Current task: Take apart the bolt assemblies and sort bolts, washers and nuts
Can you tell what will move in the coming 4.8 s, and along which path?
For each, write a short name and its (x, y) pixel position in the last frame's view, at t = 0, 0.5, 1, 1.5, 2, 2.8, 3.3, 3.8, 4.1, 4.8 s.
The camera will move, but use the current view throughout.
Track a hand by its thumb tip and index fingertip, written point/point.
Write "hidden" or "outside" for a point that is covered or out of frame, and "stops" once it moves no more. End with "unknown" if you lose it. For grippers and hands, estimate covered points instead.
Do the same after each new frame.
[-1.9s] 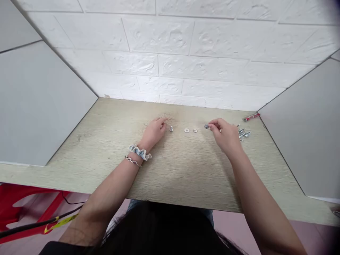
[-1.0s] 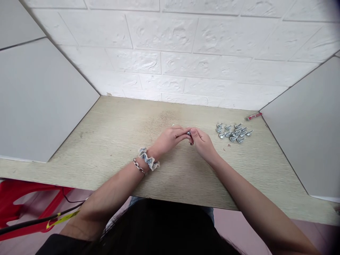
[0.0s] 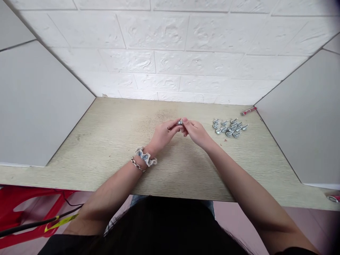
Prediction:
left hand: (181, 126)/(184, 120) (185, 132)/(189, 126) (182, 129)/(185, 121) (181, 128)/(186, 122) (183, 130)/(186, 124) (181, 129)/(185, 123) (183, 130)/(185, 124) (184, 130)/(186, 126) (182, 129)/(184, 124) (184, 130)/(186, 125)
right hand: (183, 117)/(182, 132) (188, 120)/(188, 131) (184, 126)/(184, 123) (185, 128)/(185, 120) (185, 131)/(185, 120) (187, 120)/(184, 126) (190, 118)/(187, 128) (189, 118)/(185, 129) (182, 124)/(184, 120) (189, 117)/(184, 129)

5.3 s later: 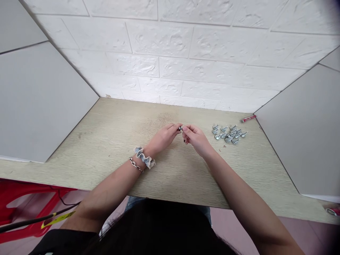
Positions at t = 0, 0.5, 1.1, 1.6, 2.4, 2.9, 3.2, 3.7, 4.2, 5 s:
silver bolt: (181, 129) (182, 129) (177, 124) (175, 122) (187, 134) (184, 132) (184, 131) (185, 132) (183, 129) (180, 133)
left hand: (182, 132)/(184, 127) (181, 133)/(185, 127) (175, 128)/(177, 122) (172, 126)/(174, 120) (184, 138)/(188, 130) (183, 136)/(186, 129) (182, 135)/(185, 129) (183, 136)/(186, 130) (181, 133)/(183, 127) (180, 130)/(181, 138)
right hand: (183, 127)/(183, 133) (189, 123)/(182, 126) (199, 121)/(185, 127) (237, 156)/(175, 150) (191, 123)/(191, 144) (187, 125)/(185, 133) (187, 126)/(188, 139) (187, 125)/(188, 140) (184, 133)/(186, 130) (187, 133)/(181, 134)

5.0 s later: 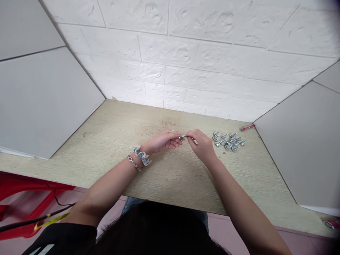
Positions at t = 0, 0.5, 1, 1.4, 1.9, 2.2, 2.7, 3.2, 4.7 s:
left hand: (182, 134)/(183, 142) (182, 136)/(181, 143) (185, 142)/(182, 147) (184, 139)/(181, 145) (184, 138)/(182, 144) (183, 140)/(181, 145) (182, 138)/(179, 143) (184, 140)/(181, 146) (183, 142)/(180, 146)
right hand: (189, 137)/(183, 138) (185, 143)/(181, 140) (184, 134)/(186, 149) (182, 141)/(180, 139) (181, 142)/(183, 134) (181, 137)/(183, 146) (193, 140)/(193, 141) (199, 145)/(200, 148) (196, 140)/(195, 141)

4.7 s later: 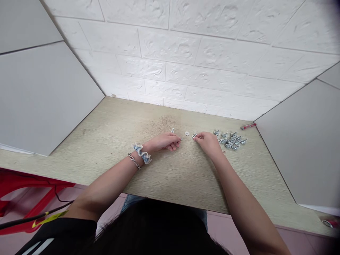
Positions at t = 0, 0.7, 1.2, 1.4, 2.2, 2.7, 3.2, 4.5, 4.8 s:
flat metal washer: hidden hidden hidden hidden hidden hidden (182, 141) (188, 132) (186, 133)
left hand: (183, 140)/(180, 144) (183, 140)/(180, 145) (183, 141)/(180, 145) (183, 140)/(180, 145) (183, 140)/(180, 145) (184, 138)/(180, 143) (183, 133)/(181, 145) (183, 138)/(184, 139) (183, 138)/(185, 138)
right hand: (196, 138)/(195, 139) (193, 136)/(198, 139) (193, 136)/(197, 140) (193, 136)/(196, 140) (194, 136)/(195, 139) (191, 135)/(193, 135) (177, 143)/(176, 140) (188, 134)/(187, 131) (186, 134)/(185, 131)

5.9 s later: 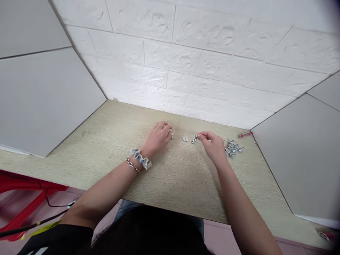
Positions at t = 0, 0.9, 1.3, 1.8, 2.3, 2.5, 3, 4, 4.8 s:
silver bolt with washer and nut: (197, 137) (185, 141) (184, 141) (185, 143) (186, 141) (186, 140) (189, 141) (186, 143) (185, 138)
left hand: (171, 133)/(171, 129) (186, 145)/(189, 139) (184, 144)/(188, 140) (187, 147)/(189, 142) (185, 144)/(188, 138) (184, 144)/(188, 138) (185, 145)/(189, 137) (185, 146)/(189, 141) (183, 142)/(185, 137)
right hand: (198, 135)/(197, 136) (186, 139)/(186, 147) (185, 142)/(183, 144) (187, 139)/(185, 148) (186, 144)/(188, 139) (190, 137)/(187, 140) (190, 144)/(193, 139) (188, 138)/(186, 146) (189, 138)/(194, 132)

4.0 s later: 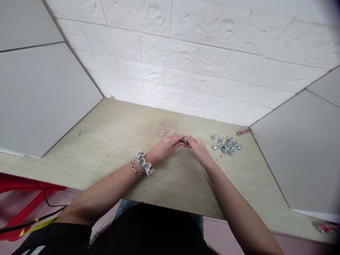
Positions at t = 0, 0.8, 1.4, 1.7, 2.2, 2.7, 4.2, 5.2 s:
right hand: (186, 136)/(185, 144) (188, 136)/(193, 130) (191, 131)/(185, 142) (187, 138)/(187, 132) (186, 136)/(185, 142) (187, 134)/(185, 140) (189, 135)/(186, 151) (194, 133)/(187, 146)

